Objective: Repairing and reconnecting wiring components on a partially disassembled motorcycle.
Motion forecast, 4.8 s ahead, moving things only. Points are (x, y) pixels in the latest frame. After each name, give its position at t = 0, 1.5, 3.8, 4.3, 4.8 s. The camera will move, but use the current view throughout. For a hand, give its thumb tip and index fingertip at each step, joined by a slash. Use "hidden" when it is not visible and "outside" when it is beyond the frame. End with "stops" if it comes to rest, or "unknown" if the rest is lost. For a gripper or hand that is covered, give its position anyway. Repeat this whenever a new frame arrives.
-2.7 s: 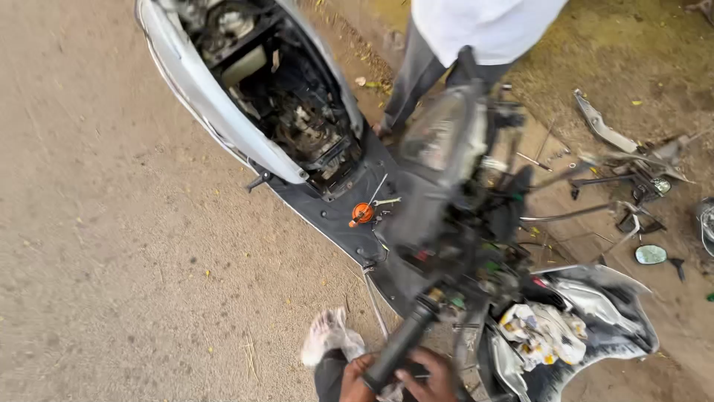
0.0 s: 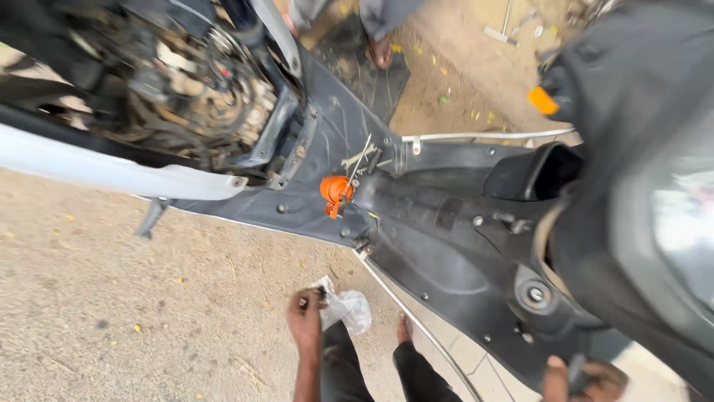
small black plastic throttle housing: (316, 296) hidden hidden outside outside
left hand: (317, 289)/(319, 289) (375, 186)/(365, 175) outside outside outside
right hand: (557, 362)/(570, 383) (590, 309)/(612, 318) outside outside outside

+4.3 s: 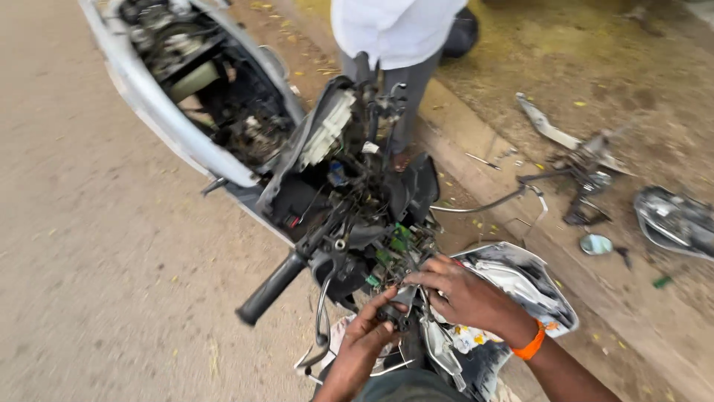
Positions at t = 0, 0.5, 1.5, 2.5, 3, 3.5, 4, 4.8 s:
small black plastic throttle housing: (390, 314) (386, 308) (385, 339) (381, 335) (379, 314) (373, 307) (366, 305) (400, 315)
throttle cable with curved metal end: (411, 279) (421, 293) (419, 303) (437, 286) (430, 297) (429, 306) (430, 305) (436, 301)
left hand: (390, 326)/(394, 292) (384, 315)/(380, 292) (403, 326)/(406, 322) (395, 319)/(395, 323) (369, 312)/(385, 295) (370, 305)/(373, 287) (373, 309)/(361, 289) (419, 322)/(386, 288)
right hand: (431, 297)/(409, 280) (427, 283)/(416, 274) (424, 307)/(411, 299) (437, 292)/(430, 281) (442, 308)/(432, 295) (441, 316)/(429, 303) (430, 314)/(425, 303) (444, 304)/(428, 297)

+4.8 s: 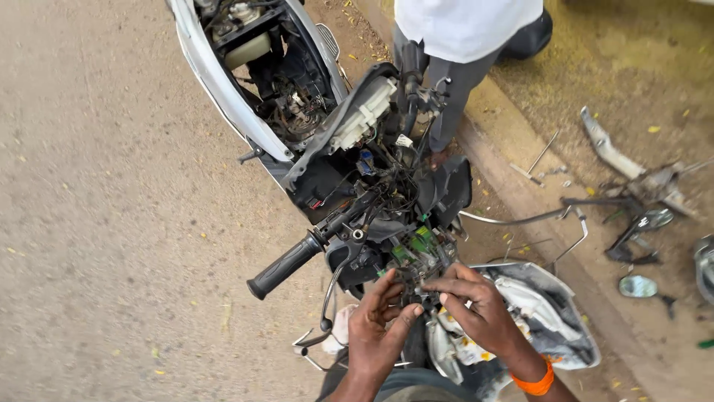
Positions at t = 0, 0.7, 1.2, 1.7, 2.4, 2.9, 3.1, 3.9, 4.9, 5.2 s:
small black plastic throttle housing: (399, 299) (413, 293) (429, 296) (441, 298) (466, 308) (470, 318) (469, 318) (470, 327) (418, 280) (420, 280)
throttle cable with curved metal end: (437, 293) (451, 297) (472, 301) (469, 295) (461, 284) (460, 286) (459, 284) (456, 286) (452, 301) (457, 297)
left hand: (416, 310)/(390, 271) (421, 307)/(416, 290) (440, 312)/(425, 294) (446, 317)/(434, 298) (461, 334)/(453, 306) (457, 331)/(456, 307) (455, 332)/(454, 306) (456, 338)/(457, 315) (394, 281)/(413, 288) (396, 280)/(415, 295)
right hand: (445, 298)/(430, 287) (449, 293)/(452, 288) (475, 307)/(494, 282) (460, 315)/(458, 295) (465, 323)/(462, 318) (468, 323)/(463, 311) (462, 323)/(461, 317) (462, 329)/(458, 321) (454, 314)/(453, 311) (455, 309)/(454, 305)

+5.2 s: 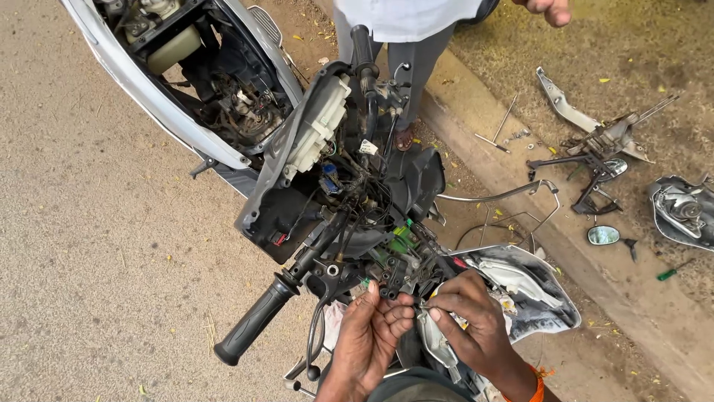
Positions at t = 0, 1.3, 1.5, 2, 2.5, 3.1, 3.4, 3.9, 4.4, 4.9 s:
small black plastic throttle housing: (393, 281) (401, 287) (399, 287) (395, 285) (392, 292) (374, 279) (388, 280) (389, 274) (377, 272) (395, 284)
throttle cable with curved metal end: (433, 297) (439, 281) (435, 314) (425, 316) (426, 314) (435, 302) (423, 299) (422, 280) (417, 293) (421, 290)
left hand: (367, 285)/(390, 299) (389, 299)/(397, 290) (386, 297)/(395, 291) (381, 295)/(390, 288) (389, 303)/(393, 291) (372, 291)/(373, 282) (374, 277)/(393, 279) (371, 270)/(392, 276) (360, 278)/(374, 267) (387, 299)/(379, 275)
right hand: (432, 310)/(431, 305) (407, 312)/(412, 293) (404, 309)/(414, 297) (401, 312)/(411, 303) (404, 318)/(404, 300) (427, 307)/(435, 301) (425, 352)/(416, 341) (425, 308)/(419, 306) (408, 298)/(415, 294) (408, 300)/(411, 294)

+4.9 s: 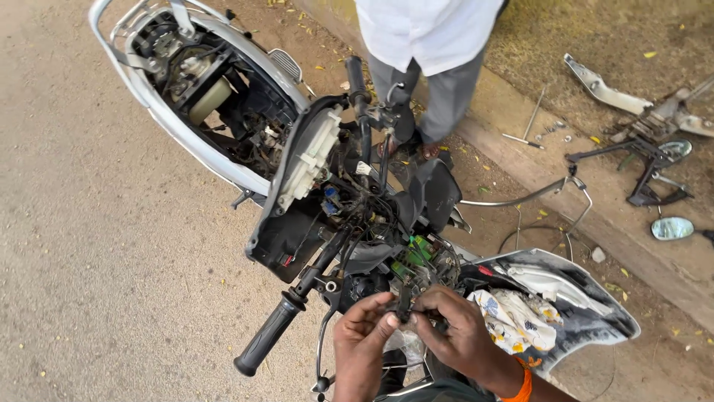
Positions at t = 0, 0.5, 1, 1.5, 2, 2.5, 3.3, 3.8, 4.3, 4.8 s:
small black plastic throttle housing: (403, 304) (408, 306) (401, 297) (390, 291) (379, 296) (384, 296) (406, 324) (408, 304) (413, 313) (407, 310)
throttle cable with curved metal end: (427, 308) (432, 310) (434, 281) (419, 283) (418, 287) (416, 283) (436, 307) (434, 290) (431, 280) (429, 275)
left hand: (397, 319)/(390, 296) (402, 315)/(404, 303) (397, 307)/(400, 297) (383, 300)/(386, 288) (368, 306)/(376, 296) (378, 305)/(381, 295) (409, 337)/(397, 301) (409, 291)/(405, 311) (400, 293)/(419, 306) (394, 293)/(407, 314)
right hand: (415, 319)/(417, 313) (426, 325)/(430, 313) (436, 308)/(433, 291) (426, 290)/(415, 271) (410, 316)/(398, 299) (405, 315)/(399, 299) (445, 280)/(438, 282) (431, 253)/(431, 277) (431, 261)/(431, 287) (434, 257)/(436, 284)

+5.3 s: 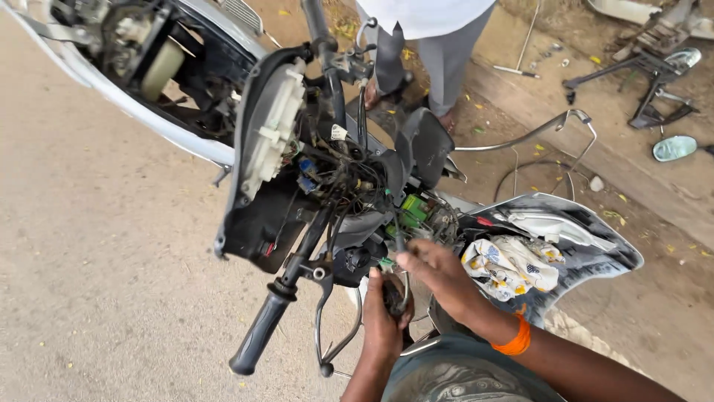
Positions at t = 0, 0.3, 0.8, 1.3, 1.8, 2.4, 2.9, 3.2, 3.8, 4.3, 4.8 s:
small black plastic throttle housing: (392, 296) (390, 309) (388, 312) (389, 315) (403, 321) (385, 317) (394, 325) (393, 326) (391, 329) stops
throttle cable with curved metal end: (406, 281) (411, 286) (400, 287) (396, 299) (408, 299) (392, 305) (417, 311) (411, 318) (409, 314) stops
left hand: (370, 271)/(397, 295) (374, 293)/(394, 307) (374, 297)/(380, 284) (377, 304)/(385, 292) (391, 327)/(401, 305) (394, 333)/(387, 319) (410, 346)/(400, 336) (406, 348)/(399, 338) (406, 354)/(399, 340) (407, 355)/(403, 342) (410, 357)/(406, 344)
right hand: (404, 258)/(397, 270) (402, 273)/(405, 275) (403, 312)/(390, 292) (407, 322)/(401, 308) (417, 324)/(412, 322) (456, 287)/(448, 294) (455, 321)/(449, 317) (421, 348)/(409, 343) (399, 360)/(395, 349) (404, 362)/(391, 356) (398, 365)/(396, 354)

